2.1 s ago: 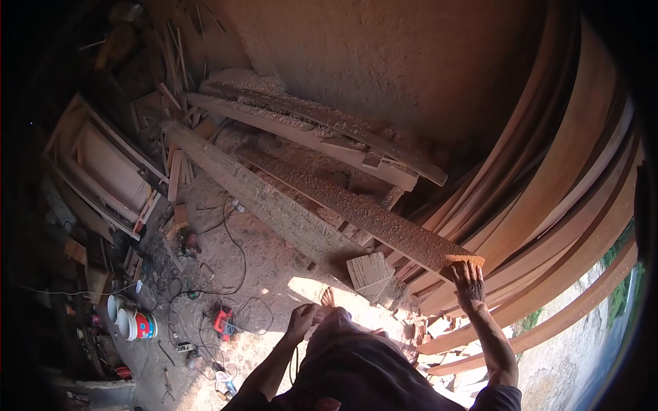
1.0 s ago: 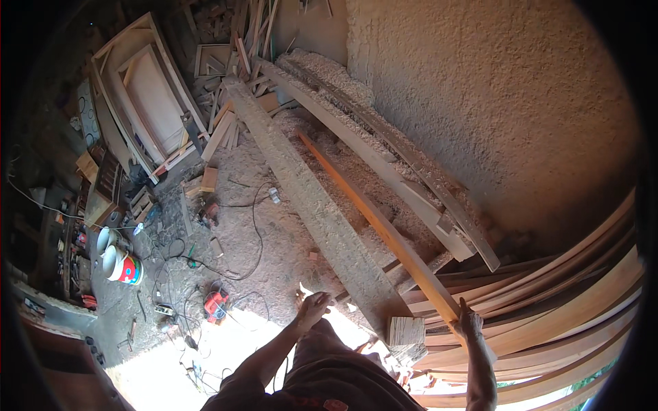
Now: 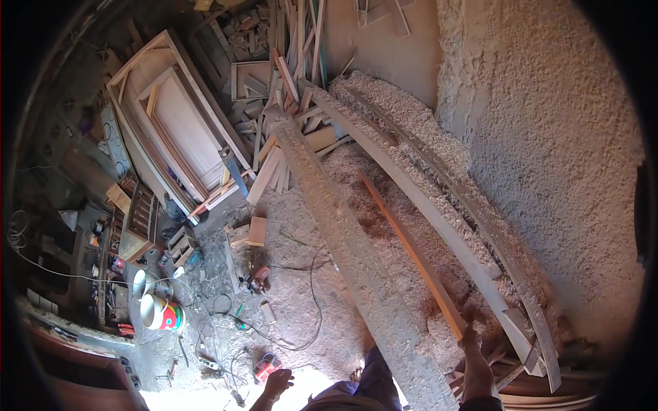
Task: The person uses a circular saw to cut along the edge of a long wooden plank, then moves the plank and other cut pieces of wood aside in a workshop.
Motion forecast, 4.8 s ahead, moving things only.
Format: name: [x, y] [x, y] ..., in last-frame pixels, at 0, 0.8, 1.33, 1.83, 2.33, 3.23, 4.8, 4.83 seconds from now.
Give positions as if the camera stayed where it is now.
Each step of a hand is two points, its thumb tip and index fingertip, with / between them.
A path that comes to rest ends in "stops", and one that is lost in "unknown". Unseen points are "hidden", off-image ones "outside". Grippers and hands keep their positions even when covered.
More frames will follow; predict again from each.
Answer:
long orange-brown wooden plank: [437, 292] [414, 279] [398, 277] [376, 287] [451, 299] [346, 303] [415, 383] [416, 386]
left hand: [290, 371]/[292, 374] [412, 286]/[426, 296] [404, 284]/[412, 296] [357, 328]/[388, 339] [353, 347]/[387, 335] [399, 370]/[394, 351] [397, 333]/[404, 320] [396, 350]/[401, 341]
right hand: [459, 340]/[468, 325] [459, 391]/[479, 366] outside outside [365, 392]/[381, 380] outside outside outside

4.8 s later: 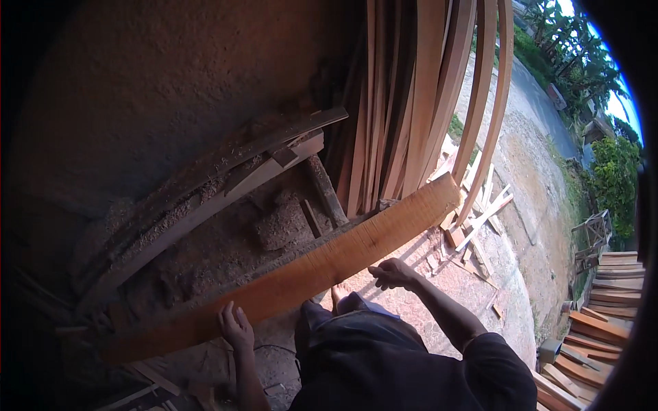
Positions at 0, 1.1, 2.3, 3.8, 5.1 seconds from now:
long orange-brown wooden plank: [288, 287] [308, 274] [308, 270] [317, 270] [128, 333]
left hand: [239, 310]/[231, 305] [368, 252]/[371, 248] [394, 232]/[383, 239] [380, 237]/[378, 240] [394, 329]/[398, 329]
right hand: [370, 263]/[373, 273] [367, 222]/[356, 220] [356, 221]/[345, 226] [400, 200]/[385, 196] [414, 283]/[396, 285]

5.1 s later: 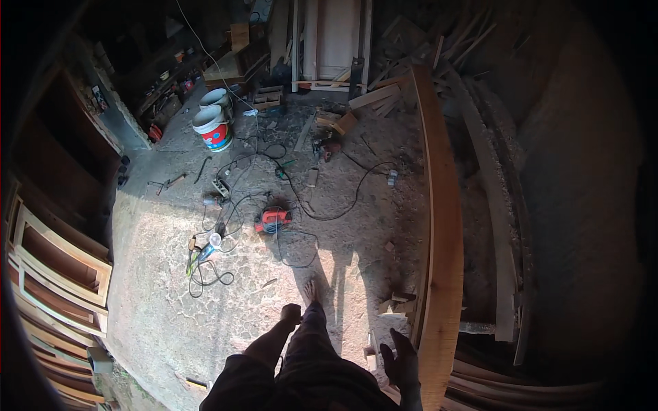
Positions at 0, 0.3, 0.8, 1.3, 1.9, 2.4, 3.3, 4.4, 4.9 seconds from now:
long orange-brown wooden plank: [444, 236] [444, 236] [444, 236] [444, 236] [444, 236] [444, 236] [444, 236] [444, 236] [427, 269]
handheld circular saw with edge guide: [326, 148] [326, 148] [326, 148] [326, 148] [324, 148] [308, 103] [386, 202] outside outside
left hand: [304, 307]/[300, 310] [259, 277]/[260, 279] [259, 305]/[262, 312] [297, 255]/[299, 263] [301, 249]/[303, 257] [294, 249]/[296, 255] [321, 281]/[325, 283] [378, 374]/[410, 364] [381, 401]/[419, 386]
right hand: [383, 347]/[394, 331] [349, 297]/[354, 287] [337, 217]/[335, 214] [331, 181]/[330, 180] [333, 174]/[330, 171] [317, 119]/[315, 115] [346, 251]/[359, 247] outside outside

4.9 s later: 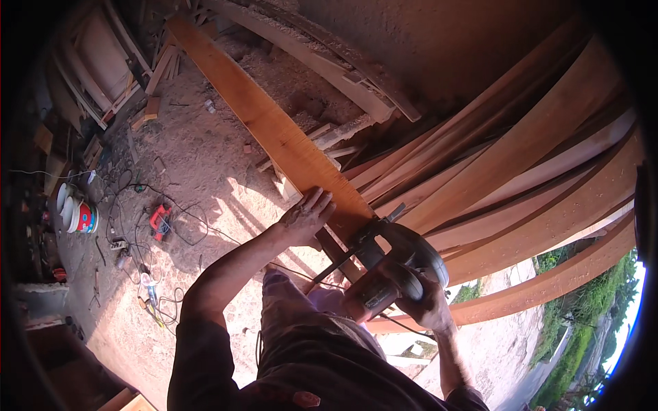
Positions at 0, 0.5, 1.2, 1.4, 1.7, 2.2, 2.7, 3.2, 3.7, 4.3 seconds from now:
long orange-brown wooden plank: [276, 132] [271, 130] [274, 132] [275, 131] [274, 131] [270, 127] [285, 136] [302, 150] [261, 116] [251, 106]
handheld circular saw with edge guide: [391, 269] [392, 259] [392, 261] [392, 260] [391, 260] [387, 256] [384, 249] [375, 233] [377, 222] [362, 217]
left hand: [318, 247]/[331, 205] [315, 238]/[330, 205] [315, 239]/[331, 206] [314, 241]/[331, 205] [314, 234]/[330, 205] [311, 234]/[329, 208] [295, 228]/[305, 173] [287, 216]/[301, 167] [290, 217]/[299, 170] [292, 214]/[290, 162]
right hand: [398, 302]/[400, 268] [397, 300]/[403, 276] [398, 296]/[397, 276] [398, 295]/[398, 276] [396, 298]/[400, 283] [392, 292]/[392, 275] [370, 283]/[366, 255] [360, 269]/[359, 259] [368, 267]/[366, 233] [366, 264]/[364, 238]

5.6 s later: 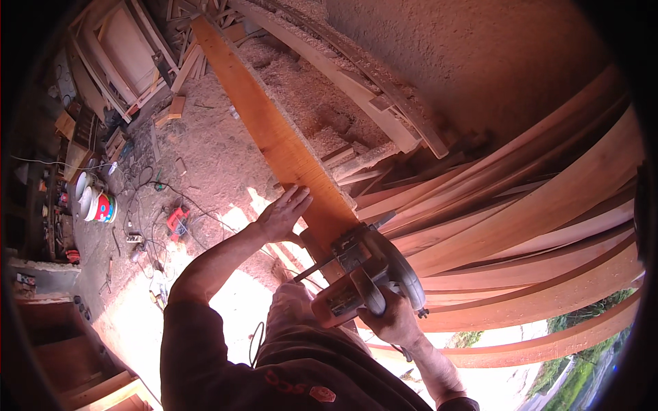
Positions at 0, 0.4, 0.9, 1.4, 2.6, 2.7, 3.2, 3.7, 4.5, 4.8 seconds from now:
long orange-brown wooden plank: [272, 136] [284, 147] [288, 145] [283, 139] [274, 131] [275, 129] [272, 132] [271, 129] [275, 142] [276, 145]
handheld circular saw with edge guide: [362, 276] [374, 277] [379, 272] [374, 267] [361, 254] [362, 256] [359, 249] [352, 235] [336, 219] [333, 215]
left hand: [302, 245]/[307, 198] [293, 244]/[302, 196] [288, 240]/[298, 194] [283, 233]/[286, 177] [282, 226]/[289, 178] [283, 228]/[289, 179] [282, 221]/[289, 179] [278, 213]/[289, 176] [265, 196]/[266, 154] [262, 190]/[264, 153]
right hand: [363, 311]/[367, 285] [358, 317]/[360, 284] [342, 311]/[356, 269] [336, 303]/[349, 264] [340, 297]/[345, 256] [342, 300]/[346, 261] [336, 290]/[342, 244] [327, 277]/[332, 230] [301, 248]/[308, 209] [297, 241]/[301, 216]

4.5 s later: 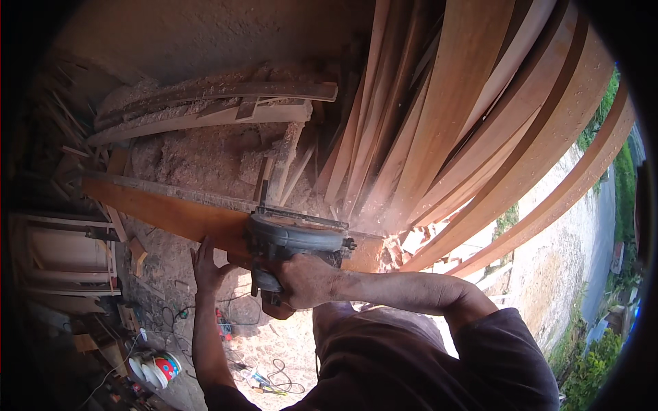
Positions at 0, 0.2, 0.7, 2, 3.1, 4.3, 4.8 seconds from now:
long orange-brown wooden plank: [206, 224] [208, 225] [186, 221] stops
handheld circular saw with edge guide: [290, 249] [285, 247] [276, 242] [251, 236] [230, 230] [211, 223] [208, 223]
left hand: [239, 267]/[210, 238] [234, 265]/[208, 239] [237, 315]/[255, 301] [221, 292]/[234, 280] [201, 286]/[218, 274] [187, 279]/[205, 266] [184, 278]/[203, 265]
right hand: [285, 297]/[263, 262] [277, 295]/[265, 271] [267, 290]/[261, 281] [240, 279]/[236, 274] [212, 269]/[213, 263] [198, 260]/[192, 253] [193, 259]/[191, 252]

